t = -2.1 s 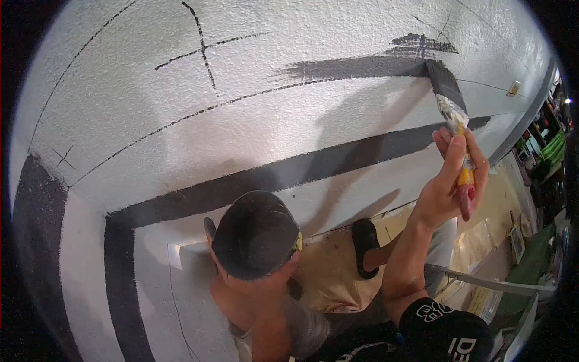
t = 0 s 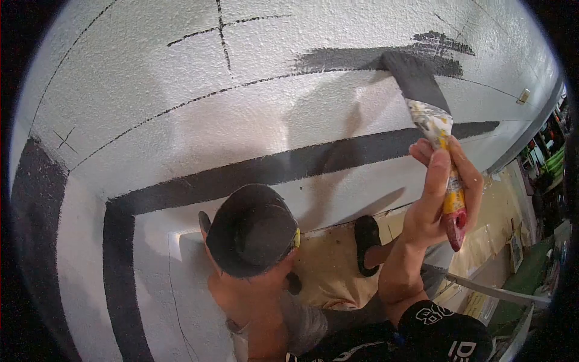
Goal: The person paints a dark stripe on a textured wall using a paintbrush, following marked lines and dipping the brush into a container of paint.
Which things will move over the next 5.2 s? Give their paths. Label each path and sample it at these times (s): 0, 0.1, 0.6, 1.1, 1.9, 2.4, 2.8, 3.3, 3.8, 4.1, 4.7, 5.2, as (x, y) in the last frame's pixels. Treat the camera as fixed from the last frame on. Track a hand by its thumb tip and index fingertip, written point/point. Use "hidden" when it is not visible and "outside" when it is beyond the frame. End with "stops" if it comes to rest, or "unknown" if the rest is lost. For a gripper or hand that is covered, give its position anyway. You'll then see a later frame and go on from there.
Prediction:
paintbrush with yellow and red handle: (438, 136) (426, 140) (356, 152) (388, 144) (412, 141) (268, 168) (381, 146) (283, 166) (346, 158) (273, 172) (341, 152) (349, 141)
small can of dark gray paint: (252, 231) (251, 231) (245, 232) (237, 239) (214, 251) (212, 251) stops
left hand: (288, 246)/(219, 223) (280, 243)/(233, 219) (285, 246)/(216, 225) (280, 251)/(208, 238) (252, 259)/(190, 253) (249, 257)/(186, 256) (250, 264)/(183, 259) (239, 259)/(177, 257) (243, 262)/(182, 256) (236, 262)/(176, 263) (244, 262)/(181, 258) (242, 259)/(178, 251)
right hand: (433, 156)/(445, 141) (429, 163)/(440, 146) (356, 181)/(373, 152) (393, 169)/(404, 149) (410, 164)/(420, 145) (291, 191)/(298, 161) (383, 171)/(396, 150) (288, 198)/(291, 170) (346, 187)/(360, 165) (285, 201)/(290, 175) (341, 180)/(358, 157) (348, 170)/(365, 143)

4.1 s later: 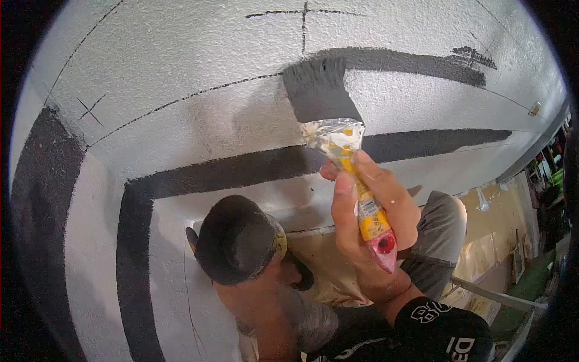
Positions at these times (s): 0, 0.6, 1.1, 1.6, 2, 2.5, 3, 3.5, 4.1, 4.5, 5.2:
paintbrush with yellow and red handle: (342, 154) (399, 141) (409, 132) (457, 120) (507, 124) (475, 193) (452, 229) (437, 226) (437, 219) (448, 217) (440, 220)
small can of dark gray paint: (240, 240) (244, 238) (244, 237) (261, 230) (281, 223) (322, 213) (386, 225) (407, 230) (394, 217) (399, 222) (406, 232)
left hand: (270, 249)/(203, 249) (280, 249)/(210, 244) (277, 246)/(208, 237) (298, 239)/(224, 222) (316, 237)/(248, 212) (347, 230)/(287, 198) (392, 242)/(360, 205) (402, 240)/(386, 203) (399, 238)/(374, 196) (399, 241)/(382, 198) (403, 256)/(393, 202)
right hand: (350, 182)/(360, 157) (399, 166)/(412, 147) (405, 157)/(421, 135) (450, 142)/(462, 130) (501, 134)/(504, 126) (472, 212)/(489, 192) (463, 230)/(464, 221) (446, 232)/(444, 219) (451, 207)/(445, 210) (462, 210)/(457, 205) (454, 242)/(448, 232)

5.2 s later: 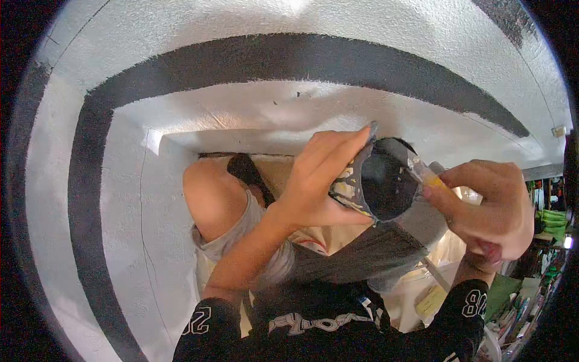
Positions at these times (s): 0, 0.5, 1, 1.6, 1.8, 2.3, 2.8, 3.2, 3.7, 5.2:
paintbrush with yellow and red handle: (430, 179) (424, 187) (445, 181) (435, 186) (449, 183) (465, 180) (442, 173) (447, 197) (506, 217) (537, 117)
small can of dark gray paint: (378, 179) (373, 163) (374, 168) (374, 170) (371, 168) (369, 158) (380, 177) (380, 178) (379, 155) (382, 149)
left hand: (368, 211)/(369, 130) (369, 200)/(349, 113) (369, 196)/(356, 120) (371, 198)/(359, 126) (367, 194)/(356, 126) (368, 190)/(346, 114) (367, 212)/(367, 124) (369, 214)/(369, 125) (380, 197)/(357, 109) (391, 181)/(366, 107)
right hand: (441, 220)/(436, 202) (437, 216)/(433, 214) (466, 201)/(468, 182) (454, 171)/(453, 171) (471, 168)/(465, 169) (493, 165)/(480, 165) (456, 205)/(455, 184) (454, 237)/(455, 219) (508, 261)/(516, 224) (539, 137)/(544, 127)

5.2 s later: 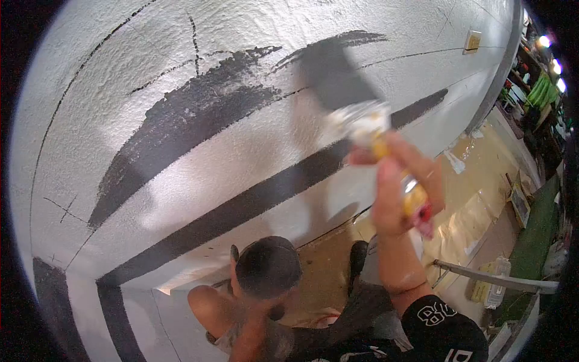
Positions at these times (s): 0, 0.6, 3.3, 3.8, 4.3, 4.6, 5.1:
paintbrush with yellow and red handle: (371, 134) (339, 163) (340, 165) (340, 163) (424, 119) (355, 148) (419, 116)
right hand: (392, 156)/(395, 130) (342, 189)/(350, 165) (342, 204)/(342, 177) (354, 186)/(362, 155) (434, 131)/(435, 119) (362, 175)/(370, 146) (429, 130)/(433, 115)

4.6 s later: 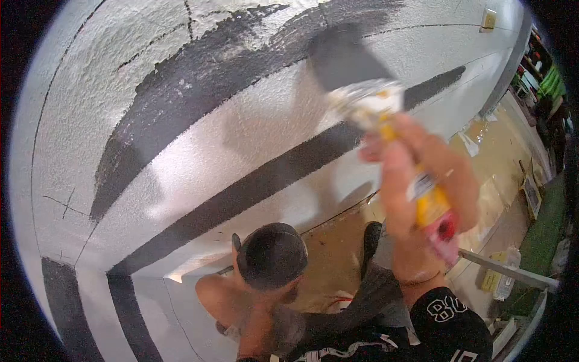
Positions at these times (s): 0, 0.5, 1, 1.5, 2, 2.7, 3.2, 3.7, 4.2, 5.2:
paintbrush with yellow and red handle: (380, 118) (447, 87) (327, 156) (369, 107) (406, 109) (402, 111) (269, 195) (360, 112) (415, 104) (179, 221)
small can of dark gray paint: hidden hidden hidden hidden (272, 257) (268, 260) (266, 261) (264, 260) (259, 264) (248, 266)
right hand: (388, 150)/(398, 115) (459, 103)/(462, 87) (348, 190)/(357, 154) (371, 141)/(390, 112) (414, 138)/(419, 115) (413, 137)/(420, 110) (295, 215)/(286, 196) (365, 153)/(378, 119) (418, 129)/(421, 111) (208, 243)/(196, 223)

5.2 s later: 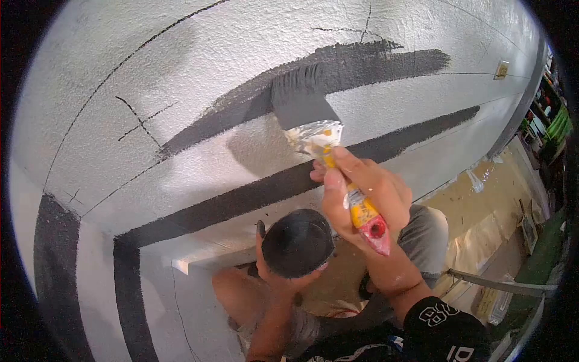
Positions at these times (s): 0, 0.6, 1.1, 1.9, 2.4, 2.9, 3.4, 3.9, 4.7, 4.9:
paintbrush with yellow and red handle: (324, 150) (301, 161) (331, 143) (421, 110) (474, 100) (470, 99) (370, 129) (476, 103) (475, 107) (412, 134)
small can of dark gray paint: (298, 243) (284, 249) (271, 252) (294, 240) (295, 241) (295, 240) (290, 240) (299, 241) (298, 242) (289, 244)
left hand: (316, 265)/(259, 235) (308, 267)/(245, 240) (300, 271)/(237, 244) (319, 255)/(262, 229) (320, 264)/(261, 234) (290, 289)/(253, 240) (287, 265)/(249, 240) (325, 259)/(266, 227) (331, 268)/(266, 225) (319, 265)/(253, 230)
right hand: (344, 170)/(345, 150) (330, 173)/(332, 152) (345, 161)/(353, 138) (430, 124)/(433, 112) (472, 107)/(474, 101) (466, 109)/(468, 103) (385, 148)/(394, 135) (473, 108)/(475, 101) (481, 116)/(480, 109) (424, 147)/(425, 130)

